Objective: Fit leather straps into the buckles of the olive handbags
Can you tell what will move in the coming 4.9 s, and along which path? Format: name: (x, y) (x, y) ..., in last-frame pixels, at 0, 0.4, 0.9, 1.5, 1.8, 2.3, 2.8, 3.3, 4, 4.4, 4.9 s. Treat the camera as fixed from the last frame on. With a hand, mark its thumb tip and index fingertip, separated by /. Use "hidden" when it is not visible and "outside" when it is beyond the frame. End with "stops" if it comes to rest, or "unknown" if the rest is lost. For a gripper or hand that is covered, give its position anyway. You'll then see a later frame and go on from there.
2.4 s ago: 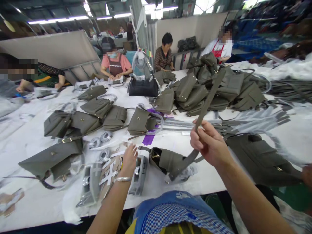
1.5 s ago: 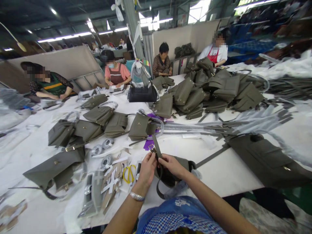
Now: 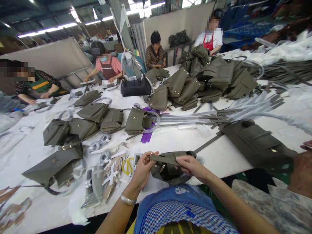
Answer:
olive handbag: (173, 166) (171, 166) (167, 166) (166, 167) (165, 169) (167, 168) (164, 168) (161, 170) (162, 168) (166, 168) (165, 169)
olive leather strap with plastic wrap: (171, 161) (170, 165) (165, 166) (156, 154) (158, 152) (180, 137) (187, 150) (180, 155) (182, 157) (187, 160) (188, 161)
left hand: (156, 160)/(154, 155) (156, 157)/(155, 151) (145, 156)/(149, 150) (155, 158)/(158, 153) (161, 159)/(162, 155) (163, 158)/(162, 153) (161, 159)/(160, 149) (163, 164)/(163, 156) (158, 163)/(164, 159) (163, 168)/(163, 163) (162, 170)/(163, 165)
right hand: (177, 157)/(176, 167) (175, 161)/(178, 172) (167, 162)/(169, 173) (159, 153)/(158, 156) (154, 153)/(153, 147) (186, 124)/(180, 124) (174, 149)/(171, 148) (171, 156)/(171, 152) (173, 157)/(172, 155) (174, 160)/(172, 158) (177, 160)/(175, 158)

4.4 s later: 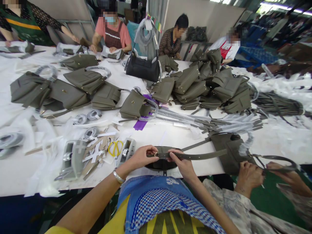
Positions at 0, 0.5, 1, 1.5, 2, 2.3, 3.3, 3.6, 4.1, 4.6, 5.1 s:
olive leather strap with plastic wrap: (184, 157) (185, 157) (181, 156) (181, 152) (175, 151) (174, 150) (172, 151) (171, 152) (177, 142) (172, 142) (166, 150)
left hand: (158, 159)/(158, 154) (157, 160)/(158, 156) (160, 160)/(158, 155) (158, 158)/(157, 154) (160, 155)/(158, 153) (160, 155)/(158, 153) (159, 155)/(156, 154) (159, 156)/(157, 155) (159, 155)/(158, 153) (154, 157)/(155, 148) (153, 153)/(153, 148)
right hand: (171, 153)/(169, 151) (174, 154)/(171, 151) (166, 156)/(163, 153) (165, 152)/(163, 150) (168, 151)/(162, 148) (166, 151)/(160, 149) (164, 151)/(159, 150) (165, 153)/(160, 150) (160, 153)/(156, 152) (192, 133)/(189, 134) (173, 147)/(178, 155)

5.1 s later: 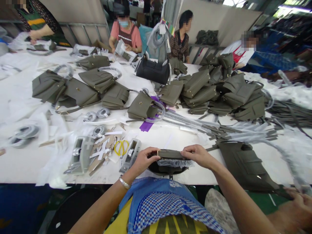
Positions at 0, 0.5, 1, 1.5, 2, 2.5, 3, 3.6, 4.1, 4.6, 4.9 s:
olive handbag: (168, 162) (166, 163) (167, 163) (170, 159) (172, 158) (171, 160) (169, 164) (170, 158) (173, 159) (180, 158) (181, 159)
olive leather strap with plastic wrap: (173, 155) (166, 157) (168, 153) (174, 152) (182, 155) (183, 160) (177, 162) (173, 158) (170, 155) (178, 151) (182, 150)
left hand: (159, 157)/(160, 151) (162, 159)/(162, 152) (162, 160)/(163, 150) (167, 153)/(167, 146) (180, 158)/(179, 150) (182, 163)/(181, 154) (178, 163)/(177, 154) (169, 157)/(168, 153) (158, 155)/(156, 153) (156, 149)/(156, 141) (172, 150)/(173, 150)
right hand: (181, 152)/(186, 161) (163, 163)/(160, 151) (170, 156)/(167, 150) (182, 152)/(181, 151) (188, 150)/(187, 152) (187, 156)/(187, 161) (179, 160)/(179, 158) (174, 159)/(171, 154) (178, 158)/(175, 154) (178, 153)/(173, 141) (184, 155)/(181, 155)

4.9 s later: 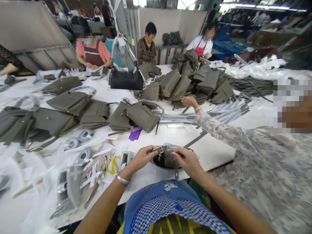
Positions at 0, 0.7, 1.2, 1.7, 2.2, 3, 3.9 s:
olive handbag: (170, 158) (177, 160) (179, 154) (175, 154) (172, 157) (174, 173) (178, 174)
olive leather strap with plastic wrap: (169, 149) (182, 143) (180, 142) (174, 143) (173, 146) (182, 145) (187, 146)
left hand: (159, 152)/(161, 152) (176, 162)/(176, 166) (177, 160)/(173, 154) (167, 163)/(169, 162) (163, 174)/(160, 167) (171, 174)/(169, 167) (179, 165)/(176, 159)
right hand: (171, 153)/(169, 153) (186, 132)/(176, 133) (182, 155)/(173, 154) (169, 168)/(167, 170) (166, 177)/(165, 169) (178, 173)/(172, 166) (183, 166)/(178, 163)

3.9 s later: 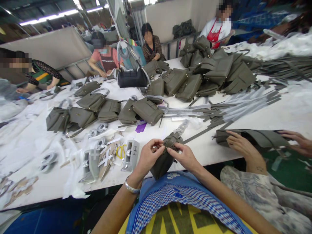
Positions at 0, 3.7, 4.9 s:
olive handbag: (166, 156) (84, 97) (84, 97)
olive leather strap with plastic wrap: (178, 133) (91, 85) (91, 85)
olive handbag: (155, 88) (156, 90) (161, 151)
left hand: (164, 148)/(164, 143) (134, 103)/(135, 105) (142, 133)/(145, 135)
right hand: (169, 149)/(166, 147) (158, 88)/(161, 89) (184, 137)/(179, 140)

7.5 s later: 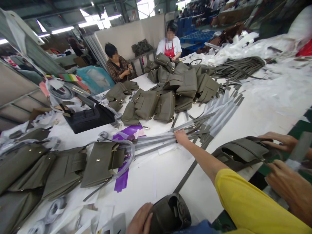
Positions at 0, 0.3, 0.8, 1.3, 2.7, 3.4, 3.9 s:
olive handbag: (168, 215) (161, 223) (161, 223) (161, 223) (161, 227) (161, 222) (161, 219)
olive leather strap with plastic wrap: (163, 142) (156, 158) (158, 225) outside outside outside outside
left hand: (150, 218)/(153, 207) (155, 185)/(153, 170) outside/(138, 233) outside outside (182, 228)/outside (189, 224)/(182, 224)
right hand: (176, 137)/(174, 135) (166, 160)/(166, 159) (205, 225)/(200, 217) (209, 224)/(199, 210) outside/(189, 220) outside/(183, 222) (189, 231)/(184, 219)

